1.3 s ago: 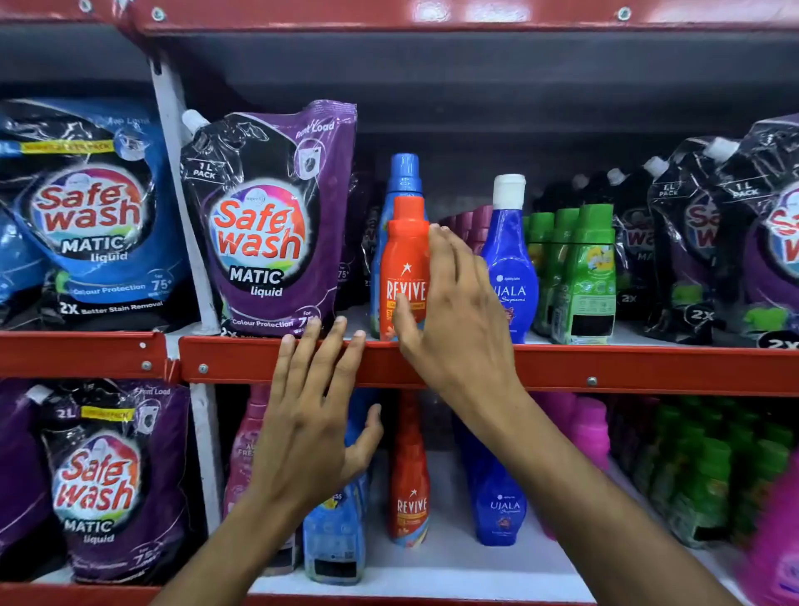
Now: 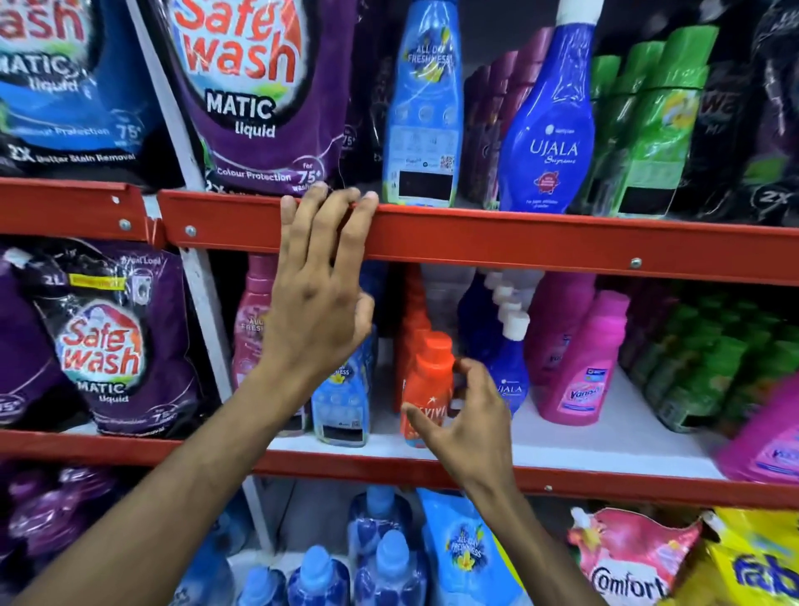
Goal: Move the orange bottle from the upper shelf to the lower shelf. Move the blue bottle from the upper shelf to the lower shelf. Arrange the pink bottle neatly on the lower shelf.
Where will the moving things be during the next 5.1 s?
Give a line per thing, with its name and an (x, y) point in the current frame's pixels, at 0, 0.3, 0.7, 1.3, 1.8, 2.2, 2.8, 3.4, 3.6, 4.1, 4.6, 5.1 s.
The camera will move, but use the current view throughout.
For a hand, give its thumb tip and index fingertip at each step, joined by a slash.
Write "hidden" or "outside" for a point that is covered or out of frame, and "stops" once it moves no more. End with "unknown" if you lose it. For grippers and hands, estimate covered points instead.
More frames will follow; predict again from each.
dark blue Ujala bottle with white cap: (551, 122) (551, 122) (551, 122) (551, 122) (552, 110) (697, 112) (527, 384) (512, 398) stops
pink Vanish bottle: (770, 440) (770, 440) (770, 440) (770, 440) (770, 440) (770, 440) (770, 440) (770, 440) (770, 440) outside (789, 405) (632, 380)
left hand: (347, 287)/(358, 189) (344, 289)/(359, 189) (349, 287)/(358, 190) (445, 279)/(441, 186) (453, 282)/(461, 189) (461, 278)/(463, 187) (450, 276)/(453, 195) (469, 279)/(461, 189) (533, 380)/(541, 307) (563, 513)/(558, 474) (538, 508)/(532, 475) (527, 509)/(524, 473)
right hand: (401, 407)/(447, 367) (393, 411)/(437, 373) (412, 398)/(443, 364) (554, 181)/(620, 76) (506, 150)/(625, 26) (606, 180)/outside (492, 409)/(560, 360) (480, 424)/(540, 375) (530, 425)/(569, 392) (721, 436)/outside (712, 435)/(797, 436) (581, 419)/(645, 401)

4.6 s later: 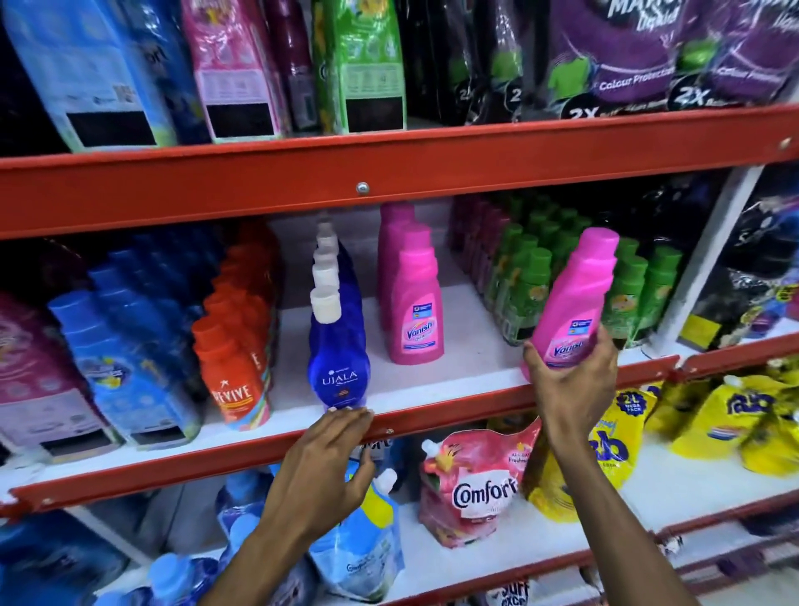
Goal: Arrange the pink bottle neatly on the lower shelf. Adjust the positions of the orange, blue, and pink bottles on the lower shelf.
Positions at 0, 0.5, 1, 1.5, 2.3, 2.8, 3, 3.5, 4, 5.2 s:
pink Vanish bottle: (574, 302) (437, 310) (428, 320) stops
left hand: (366, 456)/(369, 424) (354, 461)/(360, 424) (352, 461)/(359, 423) (210, 434)/(219, 416) (235, 416)/(224, 402) (236, 418)/(224, 402) (224, 425)/(209, 396) (312, 402)/(300, 376) (318, 392)/(313, 377) (418, 382)/(398, 363)
right hand: (527, 344)/(593, 328) (399, 359)/(463, 327) (388, 368)/(456, 337) (306, 392)/(307, 372) (269, 404)/(256, 389) (267, 406)/(256, 389) (276, 414)/(270, 390) (363, 396)/(371, 365) (369, 386)/(367, 360) (458, 375)/(449, 351)

